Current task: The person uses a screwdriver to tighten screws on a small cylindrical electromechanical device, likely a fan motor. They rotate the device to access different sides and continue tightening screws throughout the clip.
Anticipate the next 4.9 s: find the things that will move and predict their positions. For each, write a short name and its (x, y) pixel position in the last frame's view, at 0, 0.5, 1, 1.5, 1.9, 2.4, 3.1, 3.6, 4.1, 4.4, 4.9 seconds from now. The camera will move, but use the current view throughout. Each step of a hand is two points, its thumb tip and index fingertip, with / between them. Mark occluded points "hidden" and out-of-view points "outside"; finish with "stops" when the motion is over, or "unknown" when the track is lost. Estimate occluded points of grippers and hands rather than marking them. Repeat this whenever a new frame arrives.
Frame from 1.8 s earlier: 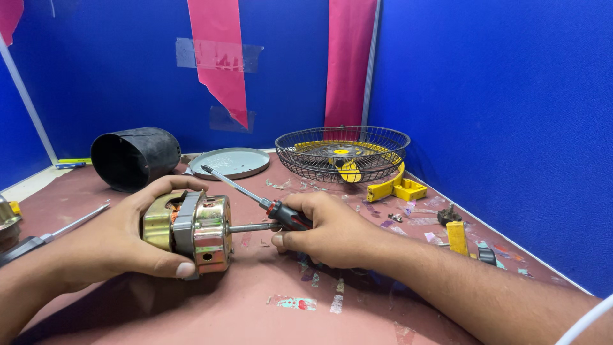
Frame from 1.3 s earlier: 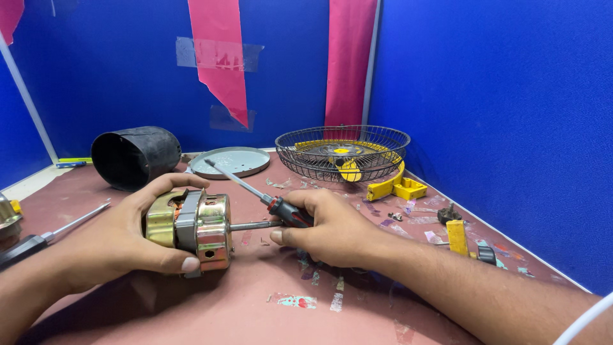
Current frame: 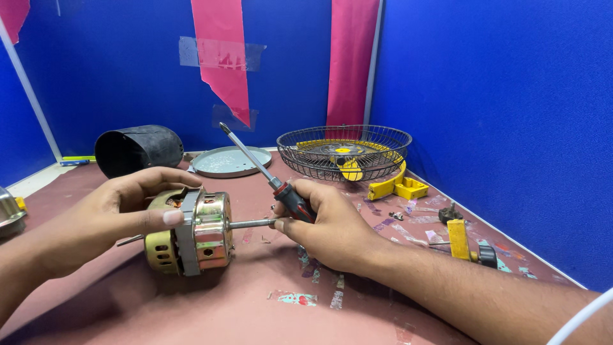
left hand: (178, 221)/(193, 187) (192, 243)/(199, 176) (182, 218)/(193, 167) (180, 217)/(191, 167) (176, 215)/(186, 161) (181, 270)/(195, 197) (187, 261)/(201, 189) (182, 255)/(208, 203) (187, 254)/(207, 202) (199, 251)/(205, 189) (213, 239)/(190, 155)

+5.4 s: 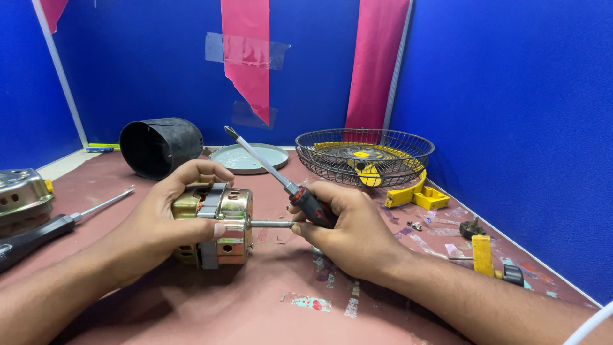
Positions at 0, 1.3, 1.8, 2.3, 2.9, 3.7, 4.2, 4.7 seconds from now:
left hand: (221, 229)/(230, 179) (215, 233)/(221, 156) (214, 247)/(224, 160) (216, 263)/(222, 158) (209, 248)/(219, 159) (201, 249)/(223, 165) (206, 248)/(226, 159) (209, 247)/(228, 160)

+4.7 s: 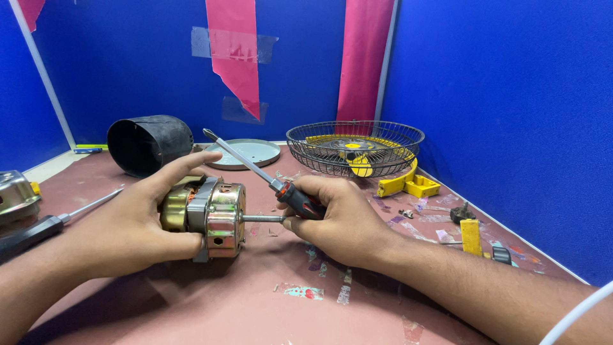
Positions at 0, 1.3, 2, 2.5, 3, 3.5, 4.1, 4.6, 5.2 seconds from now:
red and black screwdriver: (284, 192) (289, 188) (300, 172) (299, 172) (299, 173) (295, 176) (298, 175) (299, 176) (304, 168)
left hand: (201, 242)/(217, 154) (170, 168)/(185, 216) (156, 214)/(181, 194) (166, 257)/(189, 179) (165, 260)/(191, 179) (176, 219)/(192, 189) (162, 190)/(174, 226) (186, 207)/(199, 215) (189, 258)/(199, 178)
right hand: (287, 223)/(286, 211) (281, 219)/(284, 212) (286, 204)/(290, 196) (284, 207)/(287, 196) (285, 211)/(289, 202) (284, 214)/(288, 203) (292, 213)/(291, 201) (289, 214)/(291, 200) (286, 208)/(293, 193)

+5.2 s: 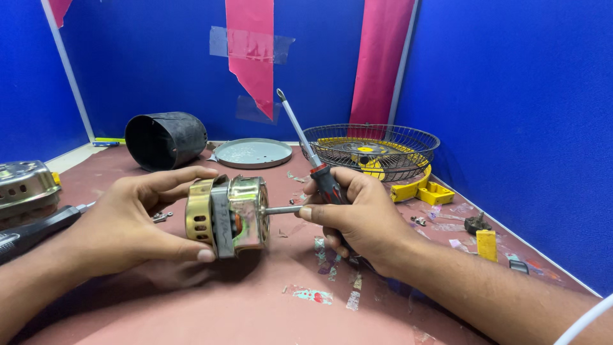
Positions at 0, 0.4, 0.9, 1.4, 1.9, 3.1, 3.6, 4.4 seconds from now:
brass-colored fan motor with shaft: (226, 217) (225, 218) (225, 216) (225, 218) (224, 218) (229, 209) (217, 212) (208, 198)
red and black screwdriver: (320, 172) (309, 181) (307, 183) (306, 184) (340, 169) (309, 186) (305, 153) (289, 156)
left hand: (203, 256)/(215, 176) (200, 265)/(214, 174) (240, 255)/(238, 174) (238, 253)/(242, 183) (237, 255)/(245, 183) (253, 240)/(232, 177) (222, 220)/(206, 160) (212, 186)/(208, 175)
right hand: (301, 210)/(308, 195) (298, 224)/(302, 205) (297, 224)/(301, 206) (302, 220)/(305, 199) (350, 189)/(347, 178) (311, 197)/(307, 207) (325, 195)/(312, 152) (322, 174)/(367, 142)

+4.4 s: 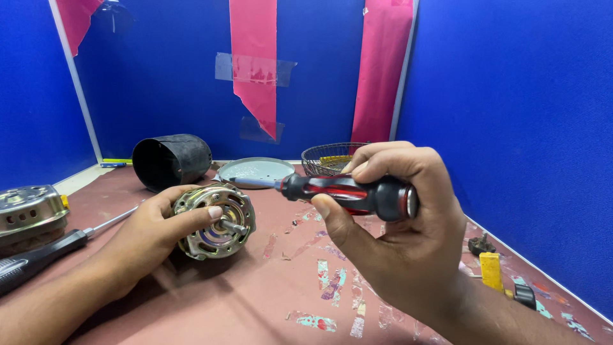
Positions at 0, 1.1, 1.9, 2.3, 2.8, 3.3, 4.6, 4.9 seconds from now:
brass-colored fan motor with shaft: (213, 221) (210, 221) (203, 220) (186, 210) (187, 210) (207, 222) stops
red and black screwdriver: (292, 187) (271, 211) (266, 221) (296, 176) (289, 191) (289, 190) (275, 208) (280, 219)
left hand: (216, 209)/(212, 197) (213, 200)/(210, 197) (208, 202)/(203, 195) (170, 185)/(189, 197) (174, 183)/(191, 195) (220, 225)/(199, 190) (209, 228)/(197, 198) (215, 224)/(196, 198)
right hand: (325, 203)/(368, 173) (299, 250)/(315, 214) (295, 249)/(306, 210) (331, 191)/(356, 171) (323, 202)/(338, 179) (324, 199)/(343, 175) (315, 225)/(320, 209) (328, 237)/(300, 234)

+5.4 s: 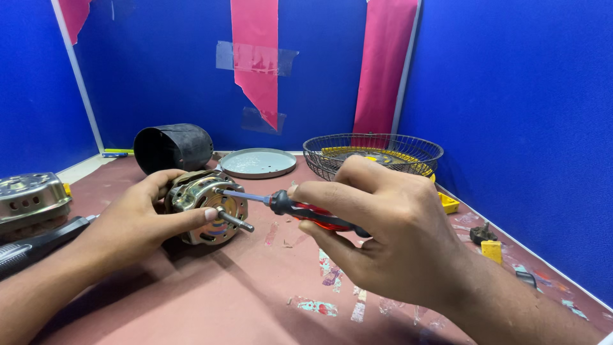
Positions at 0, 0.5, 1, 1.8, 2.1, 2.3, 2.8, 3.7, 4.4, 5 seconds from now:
red and black screwdriver: (281, 202) (286, 202) (288, 206) (279, 204) (307, 214) (297, 230) (272, 200) (276, 204) (272, 203) (271, 205)
left hand: (211, 216)/(195, 186) (219, 216)/(224, 186) (210, 202)/(216, 186) (199, 190)/(193, 160) (298, 240)/(306, 196) (292, 238)/(298, 204) (263, 199)/(261, 224) (277, 203)/(298, 223) (275, 199)/(296, 215) (272, 203)/(293, 214)
right hand: (307, 225)/(298, 195) (313, 227)/(303, 192) (310, 220)/(313, 195) (330, 224)/(305, 211) (338, 243)/(303, 244) (315, 263)/(297, 224) (324, 233)/(313, 213) (315, 234)/(323, 210) (310, 234)/(316, 213) (317, 258)/(313, 202)

